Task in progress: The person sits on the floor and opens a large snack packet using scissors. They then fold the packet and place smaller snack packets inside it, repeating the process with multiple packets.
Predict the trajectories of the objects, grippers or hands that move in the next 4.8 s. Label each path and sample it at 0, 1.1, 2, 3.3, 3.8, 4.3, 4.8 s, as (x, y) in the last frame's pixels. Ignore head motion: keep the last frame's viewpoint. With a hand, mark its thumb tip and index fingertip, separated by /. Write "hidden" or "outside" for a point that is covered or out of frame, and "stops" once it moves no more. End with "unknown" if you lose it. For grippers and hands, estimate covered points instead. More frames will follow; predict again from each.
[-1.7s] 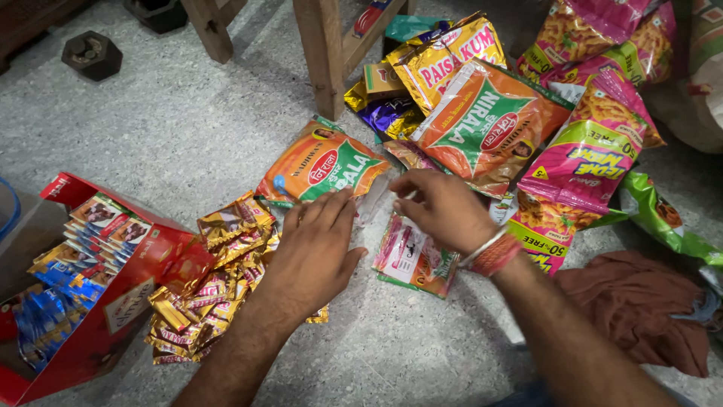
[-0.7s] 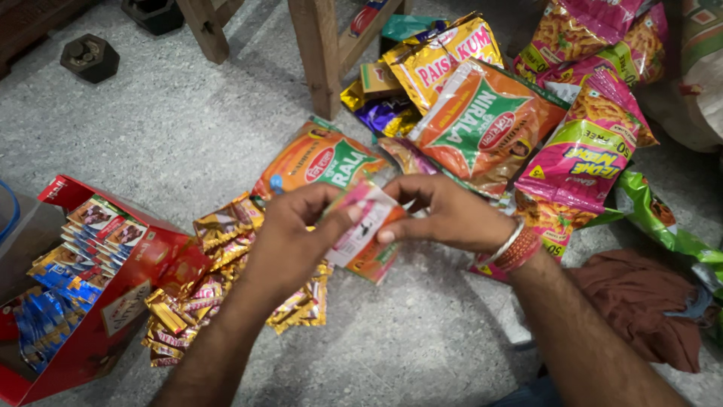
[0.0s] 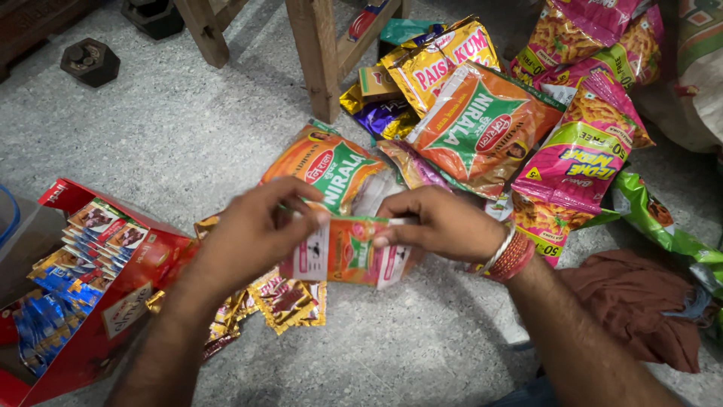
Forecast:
small orange and pink Nirala sachets: (350, 250) (370, 271) stops
left hand: (321, 220)/(316, 205) (359, 262)/(347, 247) (358, 250)/(346, 254) (360, 243)/(349, 249) (361, 240)/(351, 245) (360, 236)/(350, 243) (356, 268)/(345, 249)
right hand: (379, 246)/(379, 241) (371, 262)/(376, 254) (372, 251)/(373, 250) (372, 242)/(375, 244) (373, 240)/(374, 241) (373, 235)/(371, 238) (368, 251)/(368, 246)

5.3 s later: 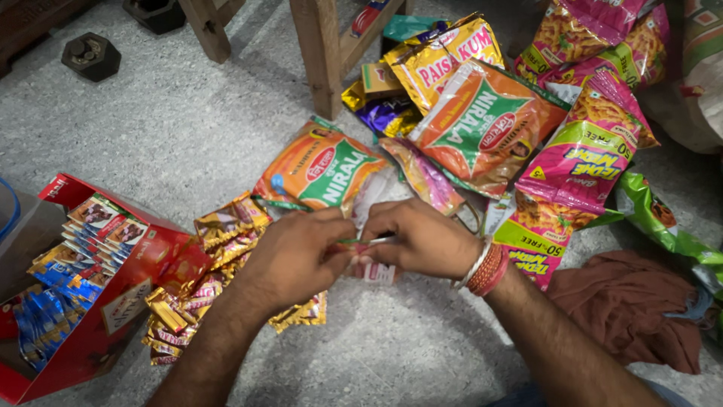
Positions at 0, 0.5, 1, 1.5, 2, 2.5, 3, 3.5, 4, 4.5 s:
left hand: (350, 258)/(349, 241) (351, 257)/(341, 246) (355, 269)/(348, 251) stops

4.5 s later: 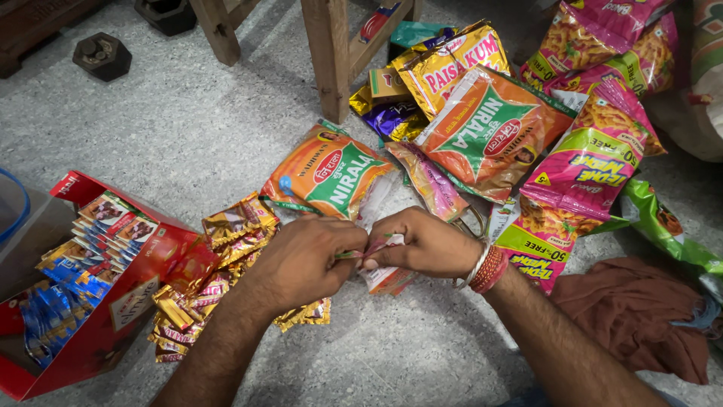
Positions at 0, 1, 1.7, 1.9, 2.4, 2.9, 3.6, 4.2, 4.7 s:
small orange and pink Nirala sachets: (383, 266) (387, 261) (386, 262) (387, 261) (388, 253) (388, 250) (389, 249) stops
left hand: (354, 266)/(351, 255) (353, 266)/(350, 246) (351, 262)/(347, 243) (348, 263)/(345, 244) (341, 254)/(340, 237) (344, 255)/(342, 240) (343, 258)/(341, 241) stops
right hand: (370, 268)/(370, 264) (375, 261)/(370, 257) (377, 257)/(368, 253) (378, 255)/(368, 252) (379, 252)/(370, 247) (379, 252)/(372, 245) (380, 251)/(377, 245) stops

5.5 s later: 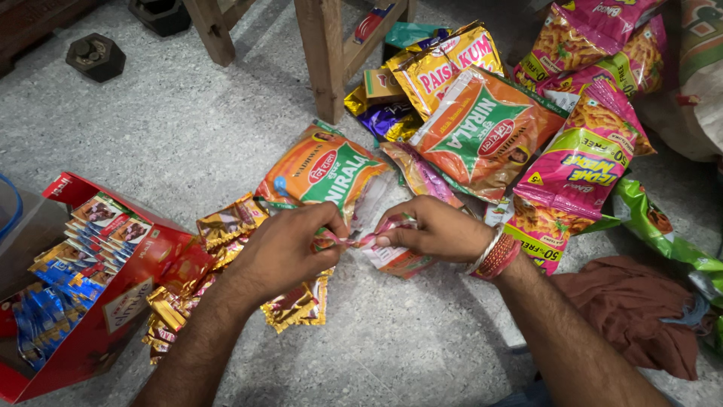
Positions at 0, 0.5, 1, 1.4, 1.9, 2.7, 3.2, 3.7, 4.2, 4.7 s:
small orange and pink Nirala sachets: (392, 245) (393, 245) (422, 226) (395, 223) (390, 230) (349, 230) (354, 224) (350, 216) (365, 200) (402, 170)
left hand: (336, 254)/(336, 236) (336, 254)/(335, 235) (316, 239)/(311, 220) (330, 233)/(322, 221) (326, 250)/(320, 217) (316, 244)/(331, 222) (336, 236)/(337, 220) (325, 197)/(328, 183) (323, 192)/(329, 181) (332, 208)/(339, 186)
right hand: (381, 245)/(380, 240) (383, 244)/(383, 242) (411, 218)/(409, 215) (394, 231)/(402, 216) (414, 239)/(404, 198) (384, 231)/(380, 193) (367, 228)/(395, 207) (381, 209)/(375, 185) (390, 179)/(378, 168) (424, 164)/(439, 141)

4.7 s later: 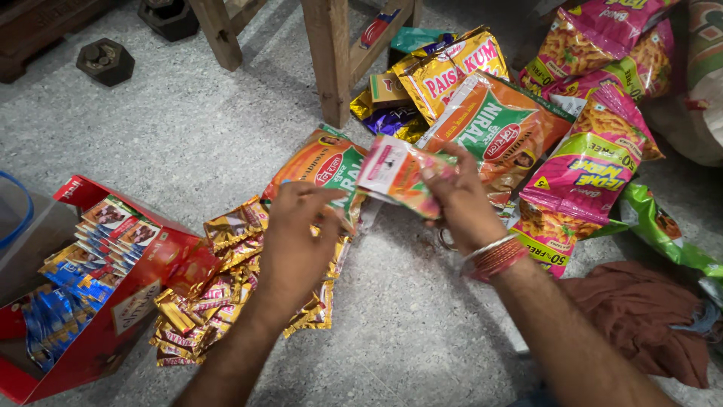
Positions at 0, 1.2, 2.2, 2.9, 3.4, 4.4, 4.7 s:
small orange and pink Nirala sachets: (404, 176) (387, 203) (386, 183) (390, 178) (385, 185) hidden hidden
large orange and green Nirala pouch: (323, 175) (329, 175) (331, 174) (336, 174) (338, 177) (333, 186) (334, 188)
left hand: (336, 214)/(342, 192) (346, 238)/(346, 187) (352, 245)/(348, 199) (348, 229)/(350, 196) (353, 237)/(354, 202) (353, 232)/(359, 210) (350, 235)/(361, 211)
right hand: (426, 170)/(441, 148) (408, 183)/(406, 182) (397, 200)/(397, 177) (406, 194)/(413, 177) (396, 199)/(395, 187) (371, 231)/(364, 222) (359, 267)/(353, 266)

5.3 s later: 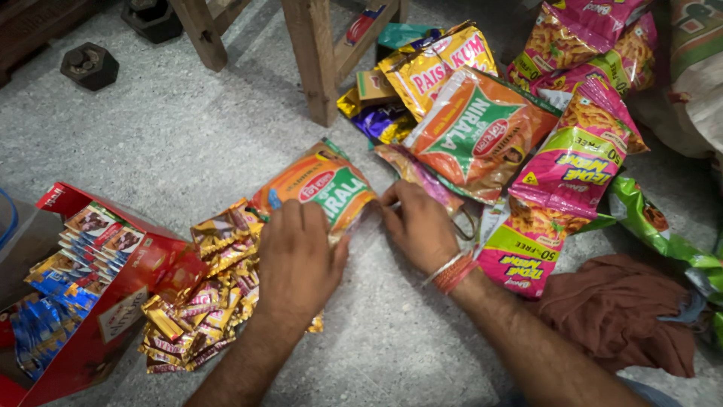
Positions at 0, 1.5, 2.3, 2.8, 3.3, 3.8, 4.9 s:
large orange and green Nirala pouch: (317, 190) (359, 216) (385, 120) stops
left hand: (346, 242)/(319, 225) (314, 216)/(323, 209) (364, 195)/(357, 181) (411, 241)/(402, 216) (426, 217)/(419, 170) (431, 188)/(455, 188) (470, 203)/(443, 183)
right hand: (382, 209)/(388, 199) (409, 175)/(404, 169) (425, 142)/(417, 137) (512, 211)/(515, 192) (489, 214)/(511, 183) (468, 230)/(465, 185) (588, 194)/(634, 166)

